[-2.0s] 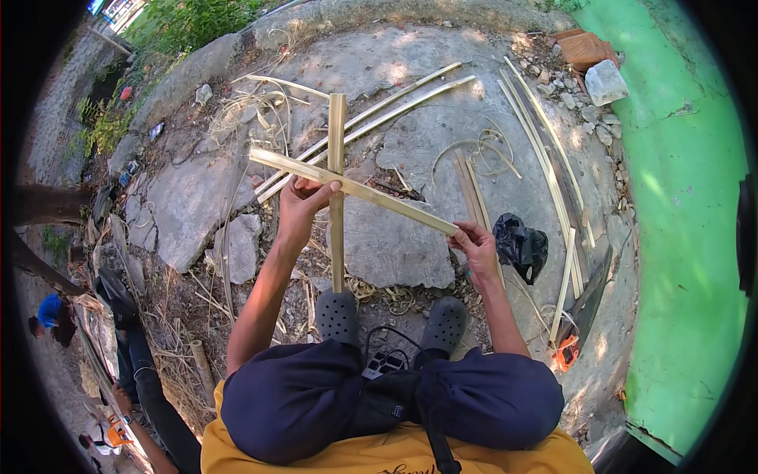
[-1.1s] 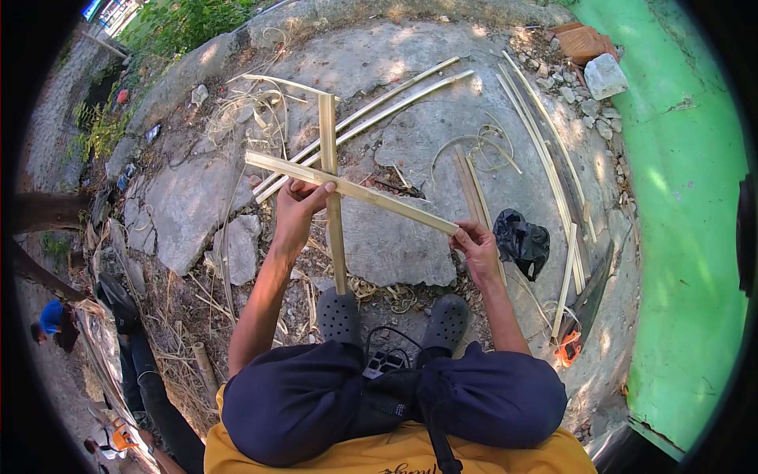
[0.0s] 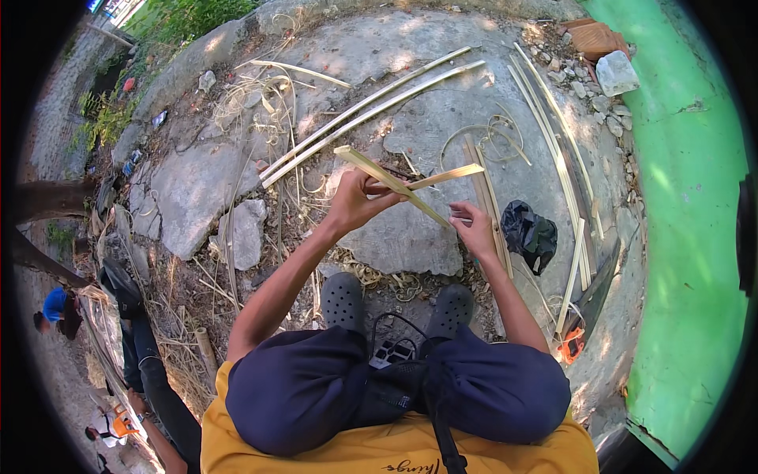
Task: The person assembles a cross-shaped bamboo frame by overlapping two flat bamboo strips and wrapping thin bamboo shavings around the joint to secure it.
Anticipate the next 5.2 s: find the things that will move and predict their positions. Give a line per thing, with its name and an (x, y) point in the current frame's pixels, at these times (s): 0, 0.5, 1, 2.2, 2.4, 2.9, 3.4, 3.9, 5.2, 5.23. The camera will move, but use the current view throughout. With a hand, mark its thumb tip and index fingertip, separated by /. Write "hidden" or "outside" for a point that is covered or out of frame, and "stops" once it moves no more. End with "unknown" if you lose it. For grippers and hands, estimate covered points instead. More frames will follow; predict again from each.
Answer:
flat bamboo strip: (417, 185) (418, 186) (418, 191) (415, 190) (413, 189) (405, 182) stops
left hand: (401, 193)/(402, 177) (402, 194)/(404, 178) (402, 198)/(394, 182) (400, 198)/(398, 181) (397, 195)/(392, 185) (390, 189)/(375, 185) (389, 190)/(382, 180) (390, 189)/(372, 185) (389, 191)/(365, 187) (389, 191)/(365, 187)
right hand: (453, 216)/(452, 202) (446, 209)/(444, 181) (413, 201)/(409, 183) (430, 217)/(428, 190) (439, 223)/(436, 199) (446, 227)/(443, 209) (453, 224)/(446, 211) stops

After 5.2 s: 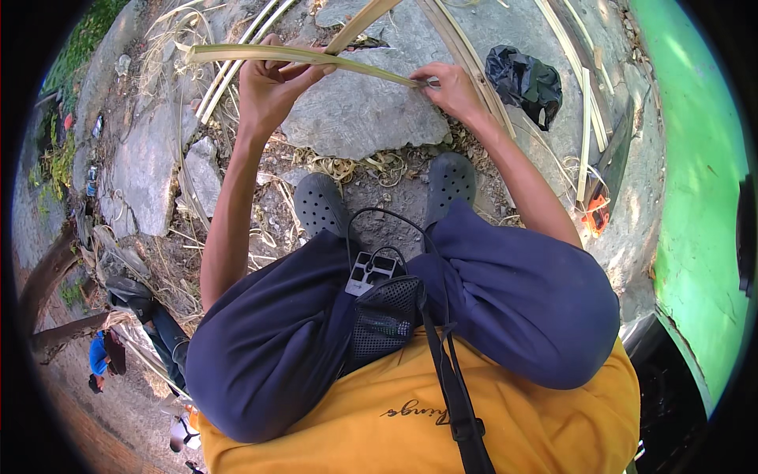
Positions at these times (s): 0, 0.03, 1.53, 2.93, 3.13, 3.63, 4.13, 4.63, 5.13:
flat bamboo strip: (316, 58) (315, 58) (319, 43) (318, 41) (318, 40) (318, 42) (318, 43) (320, 44) (324, 46)
flat bamboo strip: (333, 49) (332, 49) (329, 35) (330, 33) (330, 34) (330, 34) (330, 34) (333, 35) (340, 35)
left hand: (319, 63)/(283, 70) (319, 63)/(283, 70) (321, 50)/(315, 33) (319, 50)/(313, 34) (320, 51)/(315, 34) stops

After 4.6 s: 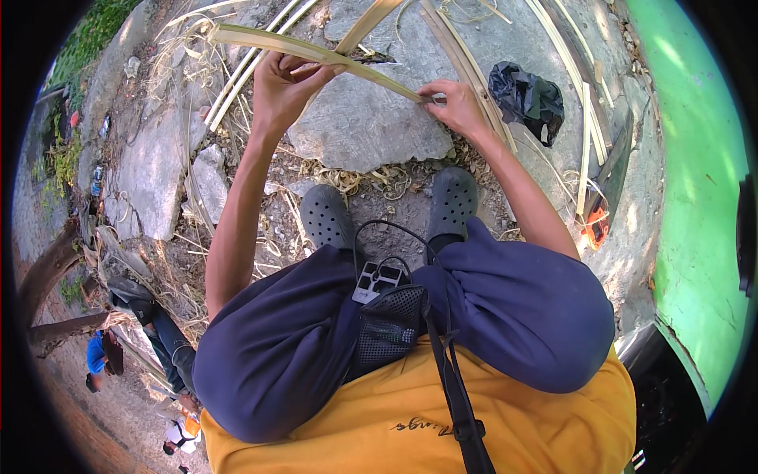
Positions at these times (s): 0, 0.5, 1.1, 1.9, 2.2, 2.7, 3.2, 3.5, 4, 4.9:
flat bamboo strip: (329, 58) (333, 60) (339, 1) (307, 57) (307, 68) (306, 80) (307, 94) (315, 106) (340, 124) (344, 129)
flat bamboo strip: (342, 50) (349, 51) (281, 42) (294, 67) (298, 77) (304, 83) (307, 97) (314, 109) (341, 126) (343, 121)
left hand: (333, 66)/(325, 51) (335, 64)/(325, 47) (284, 41)/(247, 58) (282, 55)/(257, 75) (281, 63)/(265, 79) (280, 73)/(265, 88) (281, 82)/(268, 95) (283, 97)/(273, 111) (285, 121)/(282, 134) (263, 145)/(247, 130)
right hand: (427, 101)/(419, 89) (415, 99)/(412, 90) (405, 104)/(403, 93) (393, 134)/(384, 117) (393, 136)/(382, 119) (395, 140)/(383, 122) (394, 135)/(390, 106) (400, 133)/(400, 108) (417, 131)/(413, 109) (429, 126)/(430, 112)

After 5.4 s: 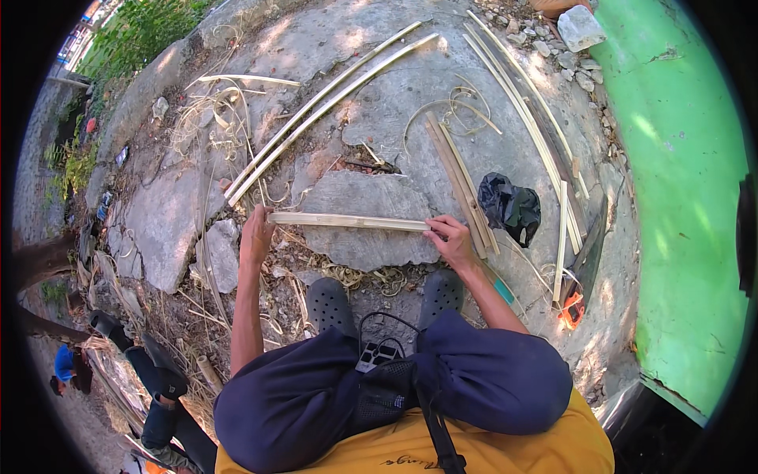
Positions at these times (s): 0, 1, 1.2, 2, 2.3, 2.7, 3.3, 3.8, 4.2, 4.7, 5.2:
flat bamboo strip: (349, 220) (348, 219) (348, 220) (305, 197) (293, 152) (380, 81) (421, 64) (464, 54) (453, 50) (400, 47) (410, 47)
flat bamboo strip: (349, 222) (348, 221) (348, 221) (305, 198) (293, 152) (382, 83) (423, 66) (466, 56) (456, 52) (410, 48) (409, 49)
left hand: (273, 223)/(267, 207) (271, 215)/(259, 213) (273, 215)/(258, 216) (222, 180)/(200, 179) (270, 109)/(238, 98) (392, 20)/outside (353, 90)/(347, 108) (426, 163)/(420, 160) (427, 169)/(422, 156) (395, 87)/(395, 79) (389, 82)/(385, 78)
right hand: (426, 229)/(427, 217) (428, 230)/(427, 217) (426, 230)/(426, 217) (426, 225)/(437, 201) (401, 185)/(402, 134) (388, 93)/(396, 76) (415, 64)/(420, 59) (455, 49)/(460, 47) (449, 48)/(453, 45) (399, 46)/(400, 38) (407, 52)/(404, 38)

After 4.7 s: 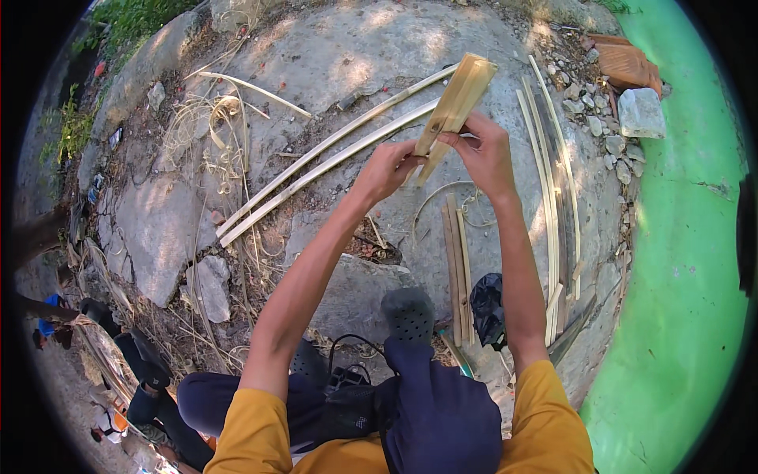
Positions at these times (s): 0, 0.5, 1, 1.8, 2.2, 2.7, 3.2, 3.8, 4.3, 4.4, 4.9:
flat bamboo strip: (442, 118) (454, 130) (448, 137) (442, 136) (405, 134) (311, 184) (402, 250) (381, 261) (383, 267) (383, 268) (391, 280)
flat bamboo strip: (455, 123) (452, 115) (457, 125) (461, 131) (400, 118) (333, 198) (376, 286) (378, 252) (372, 260) (374, 261) (383, 275)
left hand: (422, 163)/(425, 148) (416, 154)/(413, 147) (420, 158)/(422, 145) (450, 149)/(456, 137) (403, 132)/(414, 145) (301, 221)/(337, 212) (372, 315)/(401, 296) (372, 255)/(380, 259) (369, 260)/(377, 264) (368, 261)/(377, 266) (377, 275)/(385, 278)
right hand: (442, 130)/(446, 114) (449, 137)/(451, 114) (445, 144)/(448, 122) (444, 144)/(450, 126) (425, 143)/(429, 117) (396, 268)/(394, 231) (463, 318)/(466, 291) (454, 248)/(451, 238) (407, 274)/(406, 265) (404, 277)/(404, 268) (398, 286)/(398, 269)

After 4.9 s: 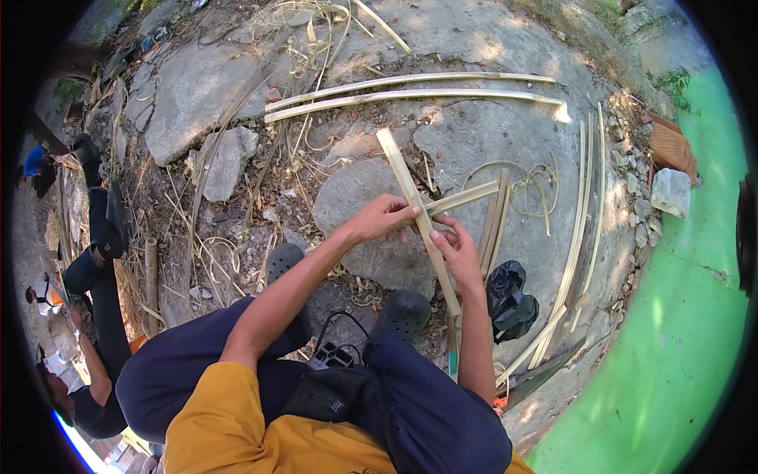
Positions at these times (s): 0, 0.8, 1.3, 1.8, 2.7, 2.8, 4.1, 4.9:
flat bamboo strip: (424, 223) (436, 196) (407, 203) (400, 202) (407, 215) (407, 215) (404, 219) (402, 219)
flat bamboo strip: (420, 212) (439, 218) (396, 211) (388, 218) stops
left hand: (420, 205)/(419, 218) (444, 229)/(447, 217) (409, 205)/(404, 199) (387, 231)/(381, 207) (272, 213)/(269, 190) (265, 215)/(261, 195) (305, 237)/(307, 233) (302, 239)/(303, 231)
right hand: (431, 230)/(434, 216) (450, 237)/(459, 221) (416, 234)/(427, 219) (414, 234)/(424, 217) (458, 272)/(460, 258) (462, 276)/(463, 262) (431, 285)/(441, 271) (431, 286)/(441, 275)

